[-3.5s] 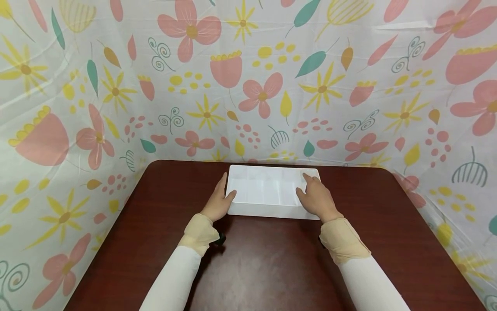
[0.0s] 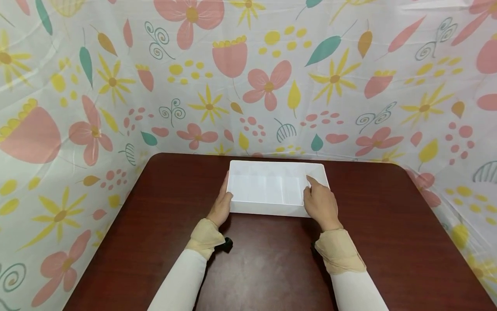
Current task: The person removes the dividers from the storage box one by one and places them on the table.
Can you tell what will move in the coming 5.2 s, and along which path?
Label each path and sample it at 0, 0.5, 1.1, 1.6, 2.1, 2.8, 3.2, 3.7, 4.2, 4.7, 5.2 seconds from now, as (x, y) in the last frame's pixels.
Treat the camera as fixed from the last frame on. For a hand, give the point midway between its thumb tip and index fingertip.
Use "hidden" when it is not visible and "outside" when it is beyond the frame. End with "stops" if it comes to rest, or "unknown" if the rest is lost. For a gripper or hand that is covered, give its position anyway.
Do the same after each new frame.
white plastic divider: (303, 183) (303, 183) (304, 182) (304, 181) (305, 181) (305, 181) (306, 179) (309, 177) (312, 175) (315, 172) (319, 170)
right hand: (316, 180) (318, 178) (318, 178) (316, 175) (317, 182) (317, 181) (318, 178) (321, 175) (325, 172) (328, 171) (333, 171)

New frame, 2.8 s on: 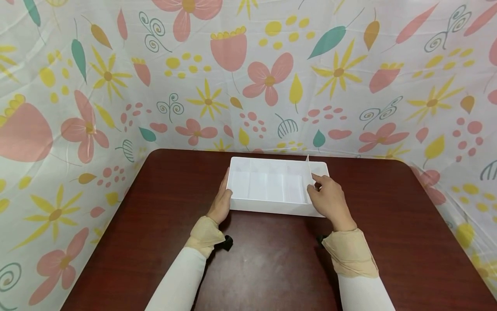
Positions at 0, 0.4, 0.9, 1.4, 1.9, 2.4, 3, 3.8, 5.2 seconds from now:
white plastic divider: (307, 179) (308, 177) (311, 175) (314, 173) (317, 170) (321, 168) (331, 164) (346, 163) (343, 172)
right hand: (319, 179) (320, 176) (324, 173) (327, 170) (331, 169) (336, 169) (348, 168) (364, 169) (361, 175)

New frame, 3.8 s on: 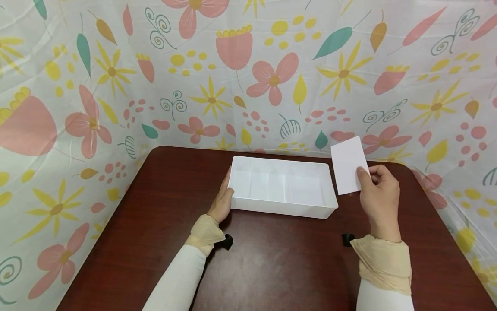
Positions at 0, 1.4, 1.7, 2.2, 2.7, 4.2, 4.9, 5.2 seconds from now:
white plastic divider: (349, 165) (346, 174) (344, 177) (344, 180) (342, 185) (342, 192) stops
right hand: (367, 171) (364, 177) (361, 180) (361, 184) (355, 190) (360, 202) (360, 198) (359, 191)

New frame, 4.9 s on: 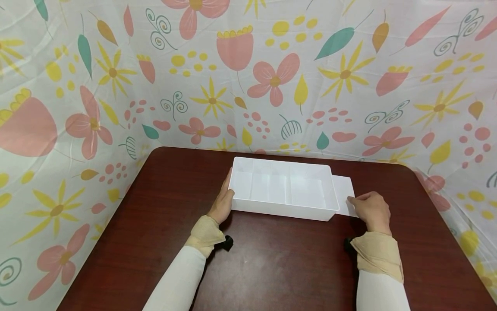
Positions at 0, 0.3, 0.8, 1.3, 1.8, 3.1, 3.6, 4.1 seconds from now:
right hand: (361, 200) (360, 192) (357, 181) (337, 180) (315, 182) (297, 190) (297, 189) (299, 185)

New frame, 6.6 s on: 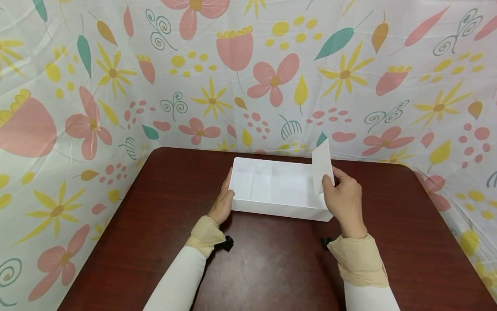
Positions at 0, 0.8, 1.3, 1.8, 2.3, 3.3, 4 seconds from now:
white plastic divider: (322, 167) (362, 168) (370, 173) (372, 185) (367, 192) (366, 197) (366, 197)
right hand: (335, 170) (378, 173) (387, 179) (390, 190) (387, 199) (387, 205) (376, 190)

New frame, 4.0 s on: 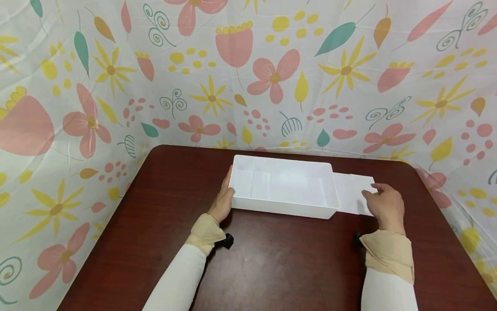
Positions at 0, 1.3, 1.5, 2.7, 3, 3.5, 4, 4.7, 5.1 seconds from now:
white plastic divider: (271, 181) (271, 181) (271, 181) (271, 181) (271, 178) (271, 177) (272, 176) (272, 173) (273, 169)
right hand: (376, 187) (329, 172) (321, 173) (277, 181) (278, 182) (278, 180) (276, 178) (279, 177) (282, 174)

